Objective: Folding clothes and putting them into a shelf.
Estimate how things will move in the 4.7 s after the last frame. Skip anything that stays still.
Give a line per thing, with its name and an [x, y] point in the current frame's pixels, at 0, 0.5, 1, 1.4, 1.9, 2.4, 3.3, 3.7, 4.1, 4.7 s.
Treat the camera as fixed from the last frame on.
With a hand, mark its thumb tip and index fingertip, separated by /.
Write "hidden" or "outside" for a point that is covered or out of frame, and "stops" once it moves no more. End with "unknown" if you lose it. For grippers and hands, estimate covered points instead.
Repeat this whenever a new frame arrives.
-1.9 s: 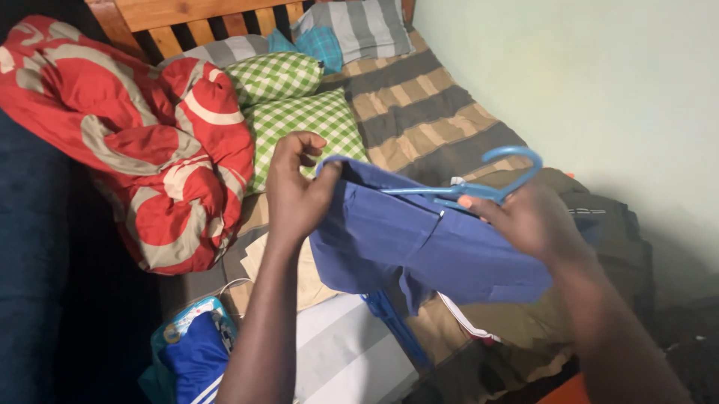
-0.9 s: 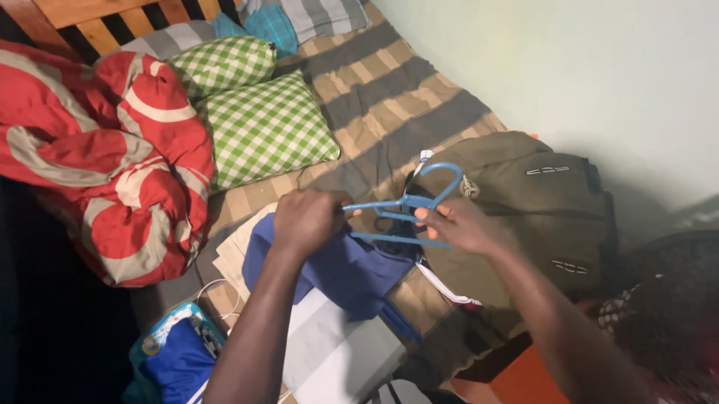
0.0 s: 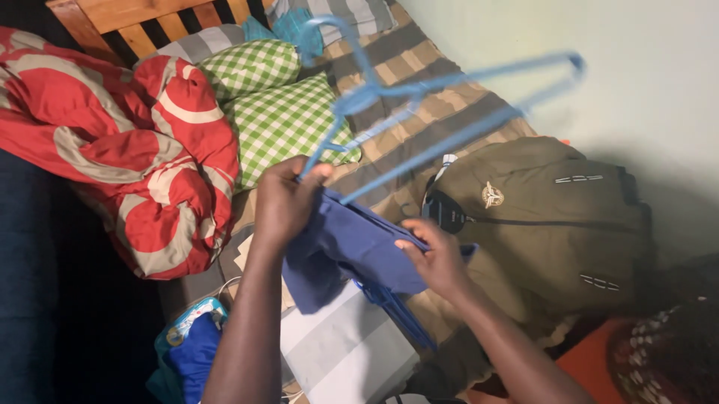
blue shorts: [359, 249] [382, 255] [399, 270] [391, 267] [389, 260] [389, 256] [387, 253] [384, 255] [385, 256] [384, 268]
light blue plastic hanger: [388, 118] [358, 114] [404, 149] [373, 138] [353, 124] [341, 122] [346, 120] [332, 127] [348, 120] [395, 150]
left hand: [337, 174]/[323, 185] [337, 194]/[315, 173] [395, 246]/[370, 231] [368, 231]/[369, 233] [361, 227]/[364, 222] [357, 222]/[359, 218] [375, 217]/[370, 221] [365, 211]/[361, 218] [379, 211]/[373, 216] [387, 258]/[380, 208]
right hand: [398, 243]/[405, 228] [408, 233]/[400, 216] [399, 232]/[395, 227] [395, 226]/[404, 218] [394, 219]/[393, 222] [399, 217]/[397, 222] [383, 219]/[384, 208] [380, 233]/[378, 220] [379, 228]/[386, 219] [387, 249]/[385, 235]

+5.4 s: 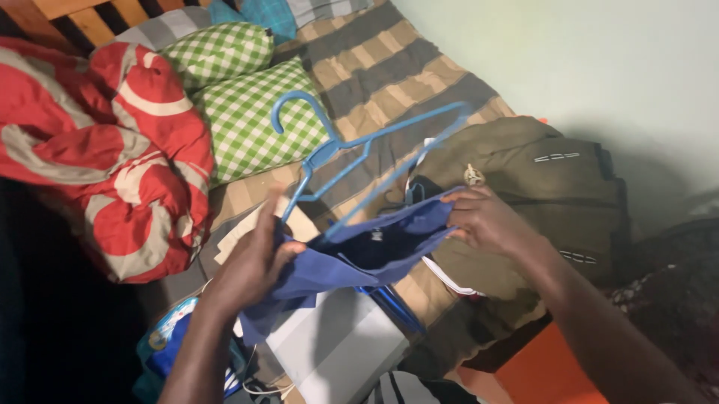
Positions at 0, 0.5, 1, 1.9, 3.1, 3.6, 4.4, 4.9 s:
blue shorts: [354, 256] [351, 243] [361, 238] [359, 246] [514, 394] [476, 394] [437, 243] [512, 178]
light blue plastic hanger: [343, 171] [345, 183] [363, 213] [349, 204] [537, 344] [595, 375] [559, 316] [645, 316]
left hand: [304, 251]/[291, 200] [278, 223]/[285, 197] [279, 249]/[310, 212] [282, 240]/[294, 215] [545, 297]/[548, 312] [592, 339]/[597, 312] [463, 350]/[422, 300] [564, 283]/[487, 241]
right hand: [450, 238]/[447, 226] [473, 216]/[468, 206] [471, 203]/[467, 194] [474, 198]/[470, 184] [644, 399]/[673, 362] [599, 337]/[579, 325] [643, 329]/[616, 324] outside/[718, 338]

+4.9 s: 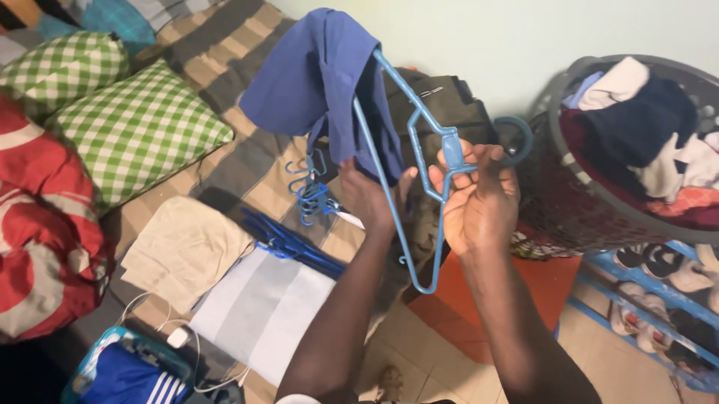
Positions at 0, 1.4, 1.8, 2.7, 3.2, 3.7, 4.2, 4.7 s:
blue shorts: [326, 90] [420, 165] [412, 163] [331, 229] [319, 236] [314, 278] [301, 262] [308, 246]
light blue plastic hanger: [433, 157] [458, 156] [449, 150] [389, 173] [369, 199] [362, 219] [350, 180] [339, 201]
left hand: [412, 173]/[346, 160] [364, 214]/[356, 196] [367, 215]/[359, 193] [257, 180]/[251, 166] [293, 167]/[288, 159] [317, 228]/[296, 215] [276, 211]/[251, 199] [259, 235]/[245, 216]
right hand: [499, 151]/[477, 154] [537, 127]/[523, 121] [526, 107]/[512, 102] [409, 163]/[419, 152] [369, 186]/[381, 179] [371, 199]/[378, 193] [390, 234]/[415, 222] [430, 203]/[430, 205]

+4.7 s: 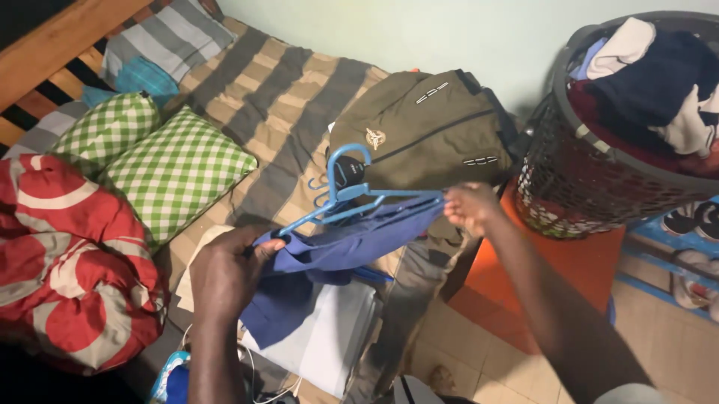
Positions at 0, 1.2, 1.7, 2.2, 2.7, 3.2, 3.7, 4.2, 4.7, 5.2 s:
blue shorts: [331, 252] [346, 244] [358, 243] [354, 226] [381, 225] [506, 298] [694, 375] outside outside outside
light blue plastic hanger: [354, 205] [366, 194] [383, 195] [389, 191] [409, 189] [537, 255] outside outside outside outside
left hand: [282, 246]/[267, 230] [292, 223]/[277, 215] [284, 205]/[276, 202] [329, 227]/[309, 208] [276, 203]/[276, 200] [542, 236]/[552, 231] outside outside outside outside
right hand: [445, 194]/[445, 197] [416, 210]/[418, 149] [383, 185]/[379, 177] [394, 174]/[388, 166] [416, 177]/[413, 165] [523, 260]/[524, 236] outside outside outside outside

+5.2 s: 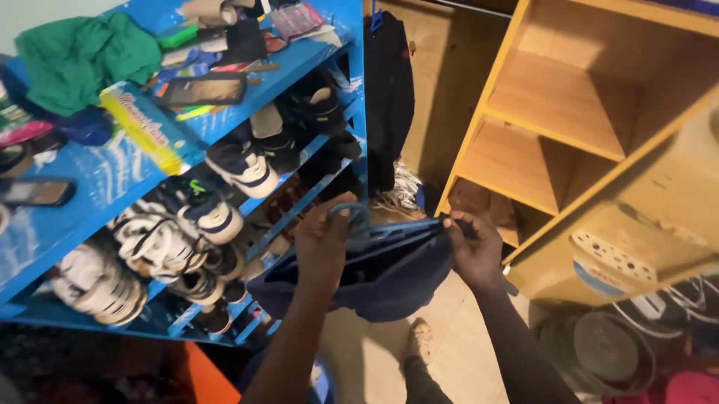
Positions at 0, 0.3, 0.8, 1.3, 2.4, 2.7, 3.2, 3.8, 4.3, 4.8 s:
blue shorts: [365, 275] [402, 187] [434, 144] [413, 124] outside outside outside outside hidden outside
light blue plastic hanger: [359, 238] [415, 119] [468, 47] [435, 7] outside outside hidden hidden hidden outside
left hand: [349, 212]/[351, 199] [375, 136]/[378, 133] [420, 84]/[422, 82] [391, 73]/[395, 75] outside outside unknown
right hand: [449, 222]/[453, 215] [471, 165]/[471, 162] [443, 141]/[447, 146] [454, 104]/[456, 66] [301, 334]/[302, 320] outside outside outside outside outside

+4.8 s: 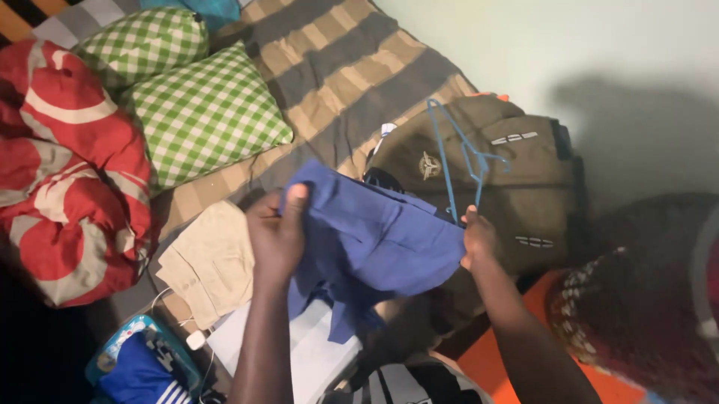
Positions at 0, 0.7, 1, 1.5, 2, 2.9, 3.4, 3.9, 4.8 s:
blue shorts: [371, 241] [339, 214] [329, 195] [353, 247] [350, 254] [315, 265] [330, 241] [349, 262] [352, 267]
light blue plastic hanger: [466, 163] [428, 179] stops
left hand: [300, 191]/[292, 224] [288, 164]/[289, 169] [199, 201]/[201, 190] [334, 176]/[324, 166] [325, 197]/[303, 185] [266, 215]/[252, 225] [266, 284]/[264, 227] [287, 229]/[304, 230] [303, 274]/[288, 234]
right hand: [472, 208]/[462, 220] [435, 225]/[433, 223] [469, 158]/[469, 153] [367, 109]/[351, 150] [359, 128]/[349, 175] [377, 253]/[351, 231] [390, 218]/[381, 195] [434, 213]/[396, 212] [394, 252]/[389, 212]

